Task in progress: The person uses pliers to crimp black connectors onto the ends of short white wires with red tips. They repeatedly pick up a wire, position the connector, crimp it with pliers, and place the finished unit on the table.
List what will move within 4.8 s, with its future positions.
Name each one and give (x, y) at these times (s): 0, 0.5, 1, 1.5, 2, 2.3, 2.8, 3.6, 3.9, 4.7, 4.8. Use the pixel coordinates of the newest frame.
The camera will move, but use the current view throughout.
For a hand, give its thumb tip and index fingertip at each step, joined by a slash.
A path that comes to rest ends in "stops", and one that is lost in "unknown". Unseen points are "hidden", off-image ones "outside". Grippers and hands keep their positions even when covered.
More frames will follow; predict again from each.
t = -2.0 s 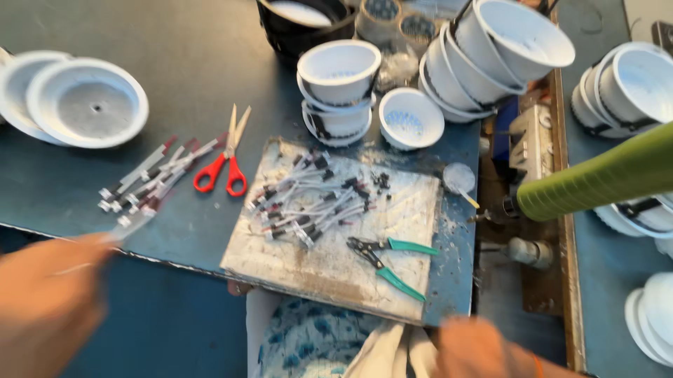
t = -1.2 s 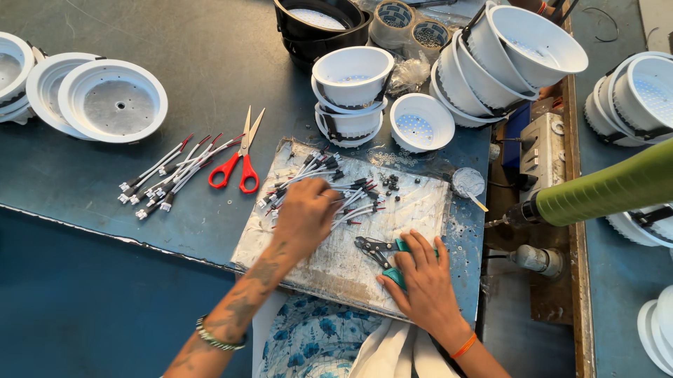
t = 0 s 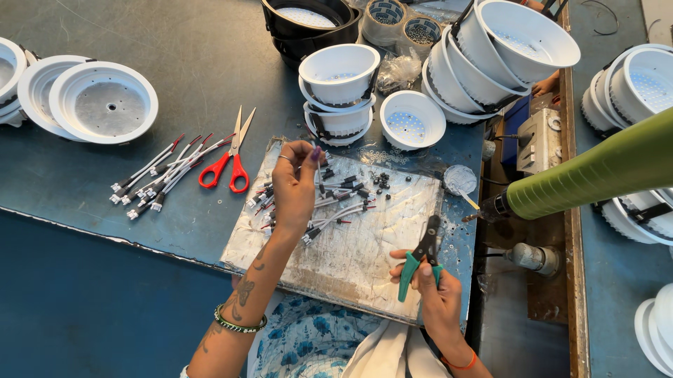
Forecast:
green-handled pliers: (425, 255) (393, 261) (386, 270) (388, 280) (381, 281) (383, 284) (382, 285) (380, 281) (369, 256) stops
white wire with red tip: (314, 168) (359, 240) (347, 263) (347, 269) (350, 267) (353, 266) (357, 267) (338, 274) (343, 271) (381, 310) (382, 311)
left hand: (318, 150)/(316, 153) (362, 237)/(367, 233) (358, 255)/(361, 250) (357, 266)/(358, 257) (351, 266)/(352, 259) (352, 264)/(356, 260) (356, 268)/(369, 282) (349, 270)/(353, 262) (349, 271)/(350, 263) (364, 315)/(380, 302) (363, 317)/(380, 305)
right hand: (427, 264)/(412, 280) (392, 281)/(388, 255) (381, 288)/(377, 252) (382, 288)/(374, 291) (376, 293)/(369, 285) (379, 295)/(368, 274) (379, 298)/(367, 271) (380, 289)/(377, 267) (368, 292)/(381, 262) (397, 309)/(389, 301) (400, 310)/(389, 304)

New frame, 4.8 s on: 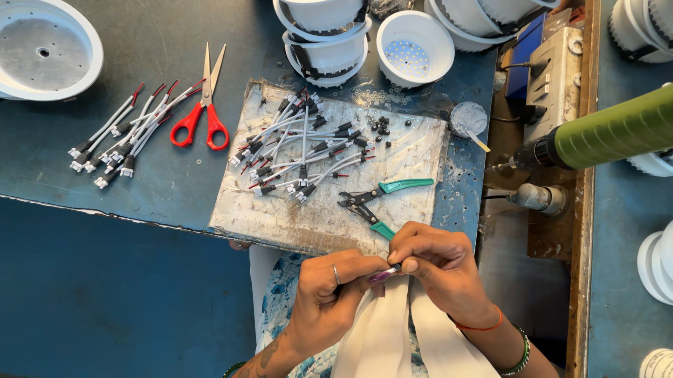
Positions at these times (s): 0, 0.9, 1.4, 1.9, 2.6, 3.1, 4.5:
green-handled pliers: (373, 204) (373, 204) (373, 204) (373, 204) (380, 213) (412, 219) (410, 226)
white wire with red tip: (389, 270) (235, 267) (149, 265) (123, 107) hidden hidden hidden
white wire with red tip: (305, 141) (305, 141) (305, 141) (305, 141) (305, 141) (302, 132) (362, 255)
right hand: (409, 268)/(396, 262) (432, 368)/(441, 363) (418, 296)/(422, 290) (391, 164)/(394, 140) (385, 232)/(394, 214) (421, 223)/(402, 229) (422, 240)/(410, 269)

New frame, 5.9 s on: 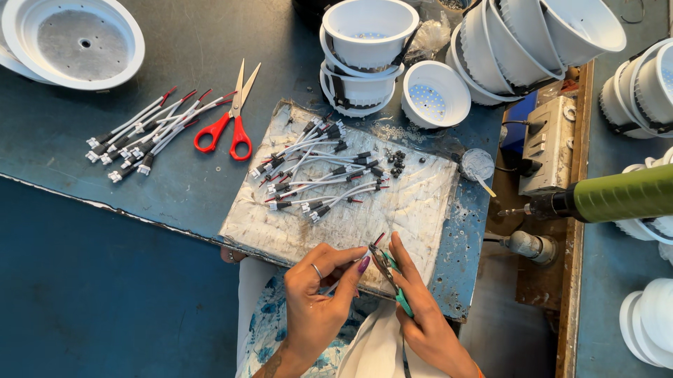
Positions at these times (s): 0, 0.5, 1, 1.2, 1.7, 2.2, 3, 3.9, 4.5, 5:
green-handled pliers: (389, 273) (394, 281) (392, 281) (393, 281) (393, 284) (395, 285) (391, 282) (399, 286) (442, 278) (429, 271)
white wire with red tip: (347, 271) (359, 267) (366, 260) (368, 261) (367, 268) (354, 286) (365, 263) (364, 281) (353, 237) (353, 237)
left hand: (362, 266)/(365, 251) (368, 270)/(367, 255) (363, 266)/(361, 253) (359, 270)/(360, 252) (361, 264)/(364, 262) (364, 259)/(372, 278) (350, 275)/(359, 256) (365, 274)/(372, 276) (359, 199)/(365, 188) (365, 180)/(364, 174)
right hand: (400, 310)/(386, 266) (387, 301)/(373, 273) (385, 295)/(379, 291) (389, 297)/(375, 277) (388, 298)/(375, 285) (391, 300)/(378, 271) (389, 298)/(376, 285) (397, 305)/(385, 280) (433, 290)/(416, 266) (418, 278)/(412, 248)

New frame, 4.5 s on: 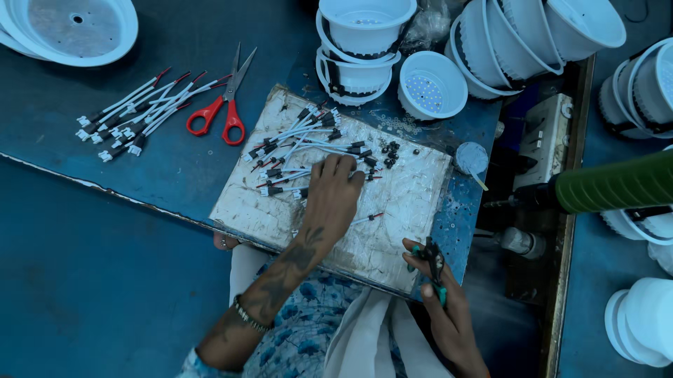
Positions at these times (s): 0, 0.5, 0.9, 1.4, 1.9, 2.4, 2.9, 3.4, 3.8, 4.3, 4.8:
green-handled pliers: (432, 269) (420, 261) (400, 249) (394, 256) (389, 261) (388, 267) (391, 270) (395, 276) (393, 275) stops
white wire with red tip: hidden (361, 167) (322, 160) (359, 225) (360, 235) (361, 242) (364, 247) (354, 266) (354, 266) (344, 279) (362, 259)
left hand: (354, 188)/(360, 177) (360, 168)/(360, 162) (336, 153)/(340, 143) (361, 227)/(371, 215) (355, 238)/(361, 233) (355, 248)/(354, 242) (343, 257)/(353, 250) (361, 253)/(372, 270) (361, 253)/(372, 271) (359, 252)/(369, 274) (355, 259)/(368, 257)
right hand: (422, 281)/(407, 256) (408, 268)/(404, 238) (391, 261)/(392, 233) (383, 271)/(387, 229) (382, 275)/(377, 243) (379, 279)/(373, 265) (382, 281)/(373, 266) (386, 287)/(384, 256) (384, 288)/(379, 265) (384, 286)/(383, 254) (384, 285)/(381, 262)

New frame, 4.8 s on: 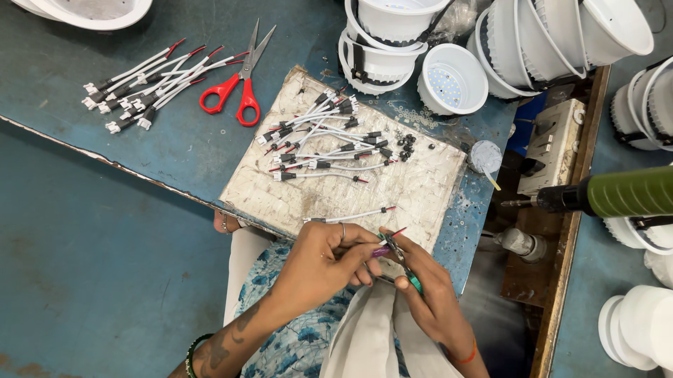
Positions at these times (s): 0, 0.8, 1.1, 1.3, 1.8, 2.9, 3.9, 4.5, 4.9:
green-handled pliers: (402, 262) (401, 266) (401, 266) (403, 266) (404, 266) (439, 255) (404, 250) (397, 252) (397, 253)
white wire with red tip: (373, 249) (378, 251) (376, 255) (363, 266) (368, 257) (344, 196) stops
white wire with red tip: (319, 174) (319, 174) (319, 174) (319, 174) (319, 174) (342, 158) (377, 226) stops
left hand: (370, 248)/(382, 246) (376, 255)/(382, 261) (375, 250)/(386, 263) (381, 245)/(388, 270) (381, 242)/(388, 263) (344, 168)/(357, 158) (379, 226)/(384, 220) (372, 238)/(379, 219) (372, 236)/(374, 219)
right hand: (396, 275)/(391, 253) (392, 279)/(383, 260) (396, 280)/(383, 253) (396, 279)/(387, 247) (395, 276)/(392, 253) (435, 267)/(413, 254) (395, 261)/(386, 235) (391, 263)/(379, 262) (390, 263)/(386, 261)

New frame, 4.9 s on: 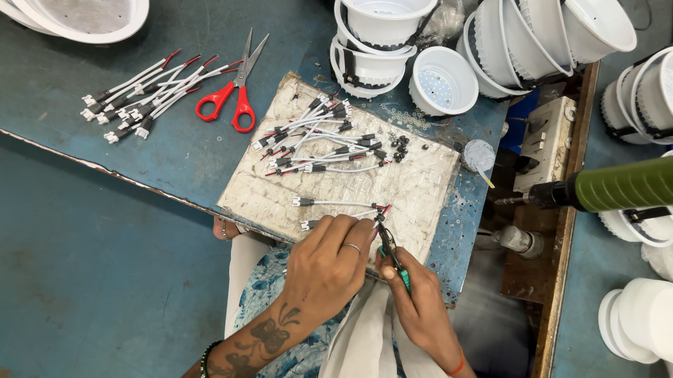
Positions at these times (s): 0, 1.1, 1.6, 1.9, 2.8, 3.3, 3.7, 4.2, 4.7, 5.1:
green-handled pliers: (392, 255) (391, 265) (392, 268) (393, 268) (431, 259) (415, 245) (405, 245) (402, 258) (398, 260) (397, 263)
white wire with red tip: (371, 231) (345, 264) (335, 272) (336, 275) (334, 194) stops
white wire with red tip: hidden hidden hidden hidden (334, 144) (351, 151) (376, 220) (382, 235) (378, 235) (376, 241)
left hand: (365, 239)/(367, 223) (365, 239)/(374, 254) (363, 247)/(370, 261) (365, 248)/(370, 265) (336, 166)/(338, 152) (357, 174)/(365, 168) (379, 224)/(389, 217) (378, 242)/(386, 228) (373, 245)/(375, 228) (359, 252)/(372, 235)
right hand: (385, 266)/(382, 263) (384, 273)/(377, 264) (385, 278)/(382, 252) (384, 277)/(383, 258) (427, 273)/(406, 262) (405, 258)/(402, 228) (394, 257)/(397, 226) (396, 268)/(382, 261) (390, 269)/(389, 261) (391, 270)/(385, 254)

